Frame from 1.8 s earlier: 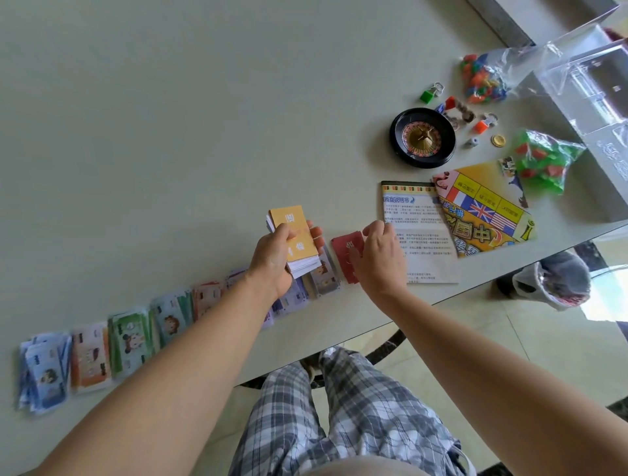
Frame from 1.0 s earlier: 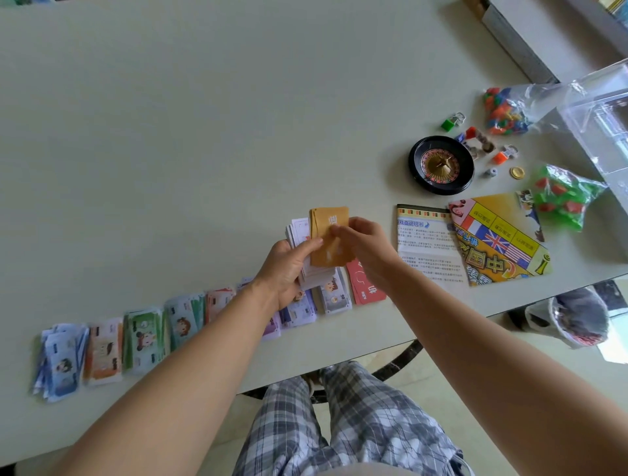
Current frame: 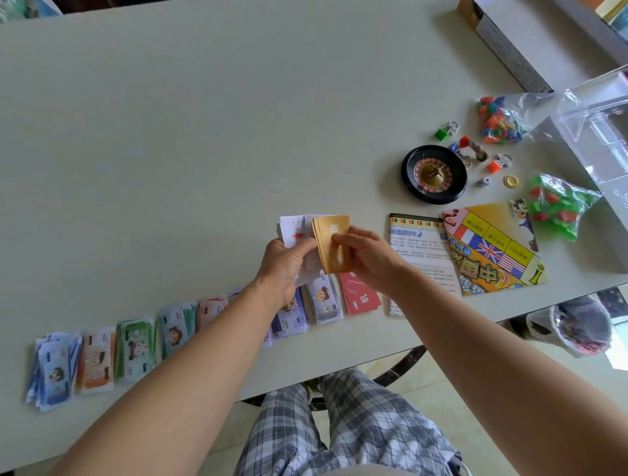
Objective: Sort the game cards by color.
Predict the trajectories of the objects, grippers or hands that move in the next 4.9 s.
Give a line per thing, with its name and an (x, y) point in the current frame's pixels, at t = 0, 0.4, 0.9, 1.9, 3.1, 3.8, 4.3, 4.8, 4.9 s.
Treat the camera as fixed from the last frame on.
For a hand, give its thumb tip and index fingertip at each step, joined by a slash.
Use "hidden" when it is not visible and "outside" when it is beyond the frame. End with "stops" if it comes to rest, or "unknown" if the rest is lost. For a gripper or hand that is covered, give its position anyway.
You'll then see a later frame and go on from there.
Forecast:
stack of yellow cards: (334, 243) (336, 237) (343, 227) (351, 196) (339, 211) stops
stack of white cards: (299, 240) (296, 241) (297, 232) (311, 220) (297, 233) (298, 237) (296, 238) (305, 236) (306, 237)
left hand: (321, 243)/(320, 240) (298, 237)/(308, 235) (319, 229)/(314, 222) (318, 222)/(318, 227) (304, 226)/(319, 221) (300, 230)/(314, 236) (295, 229)/(292, 234) (296, 232)/(285, 232) (297, 233)/(280, 225)
right hand: (333, 239)/(328, 237) (338, 233)/(335, 231) (341, 227)/(333, 223) (353, 225)/(348, 217) (349, 232)/(364, 209) (291, 268)/(291, 203) (301, 222)/(300, 218) (313, 223)/(306, 215) (312, 224)/(308, 215)

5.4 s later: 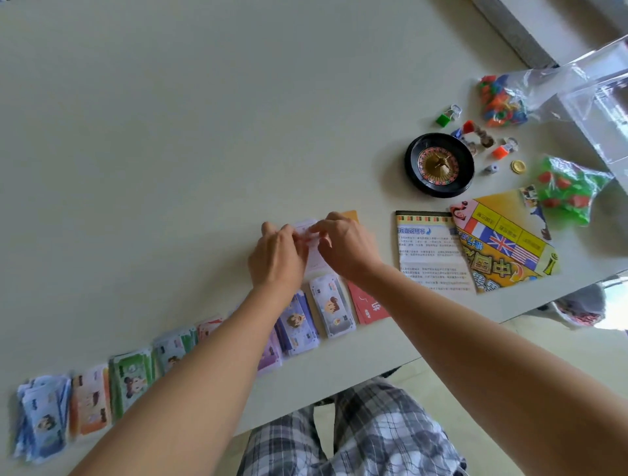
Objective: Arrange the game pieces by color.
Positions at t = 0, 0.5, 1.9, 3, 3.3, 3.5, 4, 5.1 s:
clear zip bag for multicolored pieces: (518, 96) (518, 96) (373, 108) (164, 197) (152, 232) (128, 247) (54, 268) (95, 272)
pile of multicolored game pieces: (500, 100) (500, 100) (378, 129) (209, 222) (154, 252) (139, 275) (80, 298) (102, 279)
left hand: (302, 236)/(295, 237) (420, 198)/(425, 197) (366, 87)/(370, 110) (145, 212)/(147, 212) (99, 235)/(104, 239) (75, 253)/(77, 266) outside (30, 284)/(22, 292)
right hand: (326, 234)/(309, 225) (484, 171)/(476, 161) (392, 121)/(391, 92) (151, 203)/(153, 200) (182, 189)/(182, 190) (135, 203)/(138, 211) (48, 318)/(82, 274) (105, 266)/(123, 251)

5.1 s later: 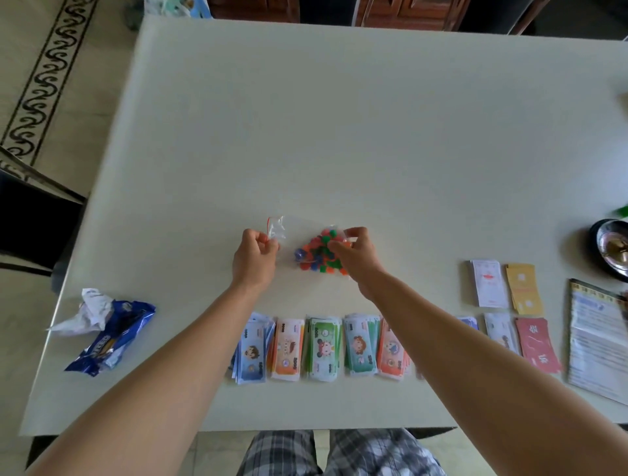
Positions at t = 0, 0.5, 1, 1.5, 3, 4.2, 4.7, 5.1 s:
clear zip bag for multicolored pieces: (308, 244) (322, 216) (341, 215) (346, 203) (350, 187) (437, 177) stops
pile of multicolored game pieces: (323, 252) (335, 211) (332, 224) (332, 230) stops
left hand: (274, 238)/(266, 242) (299, 252)/(299, 248) (331, 243)/(307, 218) (346, 196)/(336, 194) (365, 209)/(346, 188) (326, 232)/(332, 225) (301, 256)/(296, 240) (284, 249)/(278, 233)
right hand: (331, 243)/(342, 235) (338, 207)/(352, 192) (360, 192)/(357, 176) (374, 195)/(376, 157) (384, 170)/(397, 178) (413, 214)/(415, 215) (382, 226)/(373, 228) (319, 247)/(325, 249)

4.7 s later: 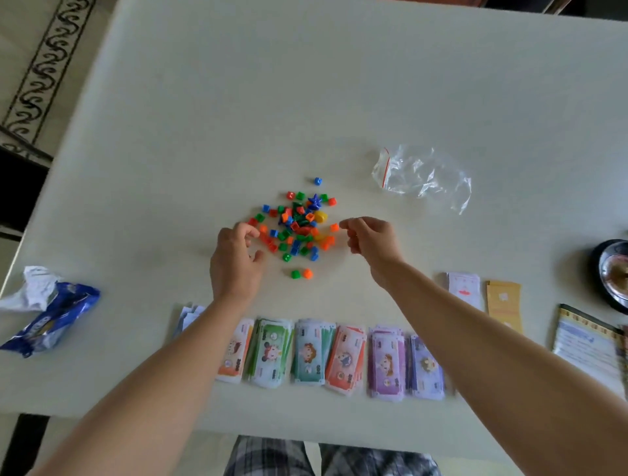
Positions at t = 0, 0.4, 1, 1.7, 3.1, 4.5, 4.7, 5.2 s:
handful of small red pieces: hidden hidden (225, 217) hidden hidden (261, 180) (262, 184) (263, 195)
left hand: (258, 252)/(255, 235) (242, 242)/(237, 224) (217, 220)/(229, 215) (254, 221)/(250, 212) (271, 207)/(270, 205) (259, 168)/(265, 179) (283, 168)/(284, 190) (289, 178)/(279, 183)
right hand: (351, 226)/(340, 228) (276, 245)/(284, 247) (287, 226)/(276, 234) (275, 234)/(279, 237) (314, 212)/(308, 218) (343, 192)/(337, 192) (345, 181)/(333, 191) (323, 215)/(323, 224)

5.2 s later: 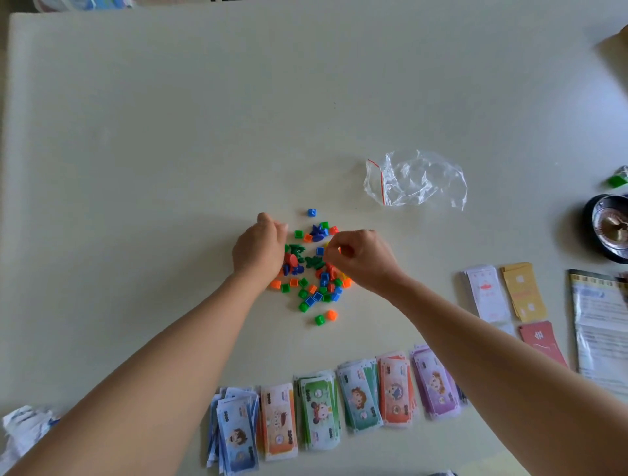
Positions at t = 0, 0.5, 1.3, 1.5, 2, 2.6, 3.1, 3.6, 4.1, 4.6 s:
handful of small red pieces: (266, 250) (271, 262) hidden hidden hidden (270, 274) (270, 290) hidden hidden hidden
red figurine token: hidden hidden (349, 281) (349, 281) (349, 281) (353, 267) (372, 284) stops
left hand: (282, 218)/(271, 225) (265, 239)/(274, 248) (336, 259)/(314, 265) (334, 253)/(313, 264) (313, 254)/(317, 270) (264, 247)/(273, 268) (264, 277)/(274, 278) (284, 273)/(275, 272) (289, 274)/(282, 265) (238, 291)/(250, 283)
right hand: (332, 250)/(334, 259) (336, 276)/(334, 270) (393, 248)/(384, 256) (382, 257)/(374, 265) (359, 253)/(370, 260) (354, 261)/(356, 272) (358, 247)/(344, 258) (320, 272)/(311, 282) (335, 262)/(326, 268) (304, 266)/(300, 279)

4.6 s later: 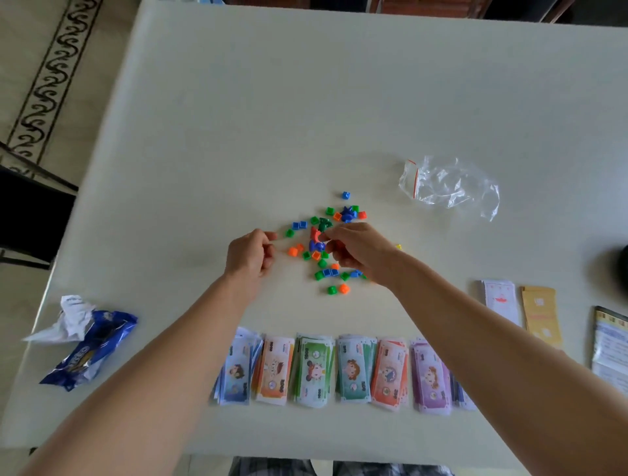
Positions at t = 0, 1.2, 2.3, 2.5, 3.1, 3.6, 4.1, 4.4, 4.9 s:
handful of small red pieces: hidden (190, 225) (179, 227) (166, 234) (145, 252) (145, 255) (138, 254) stops
left hand: (265, 244)/(276, 239) (176, 225)/(179, 209) (166, 235)/(174, 215) (153, 241)/(157, 226) (140, 260)/(141, 236) (135, 264)/(137, 234) (244, 256)/(253, 239) (299, 259)/(291, 242) (267, 241)/(287, 235)
right hand: (327, 234)/(321, 243) (196, 230)/(188, 205) (166, 235)/(179, 212) (158, 240)/(166, 222) (150, 259)/(151, 230) (156, 259)/(151, 232) (304, 269)/(309, 258) (340, 286)/(340, 275) (359, 266)/(348, 268)

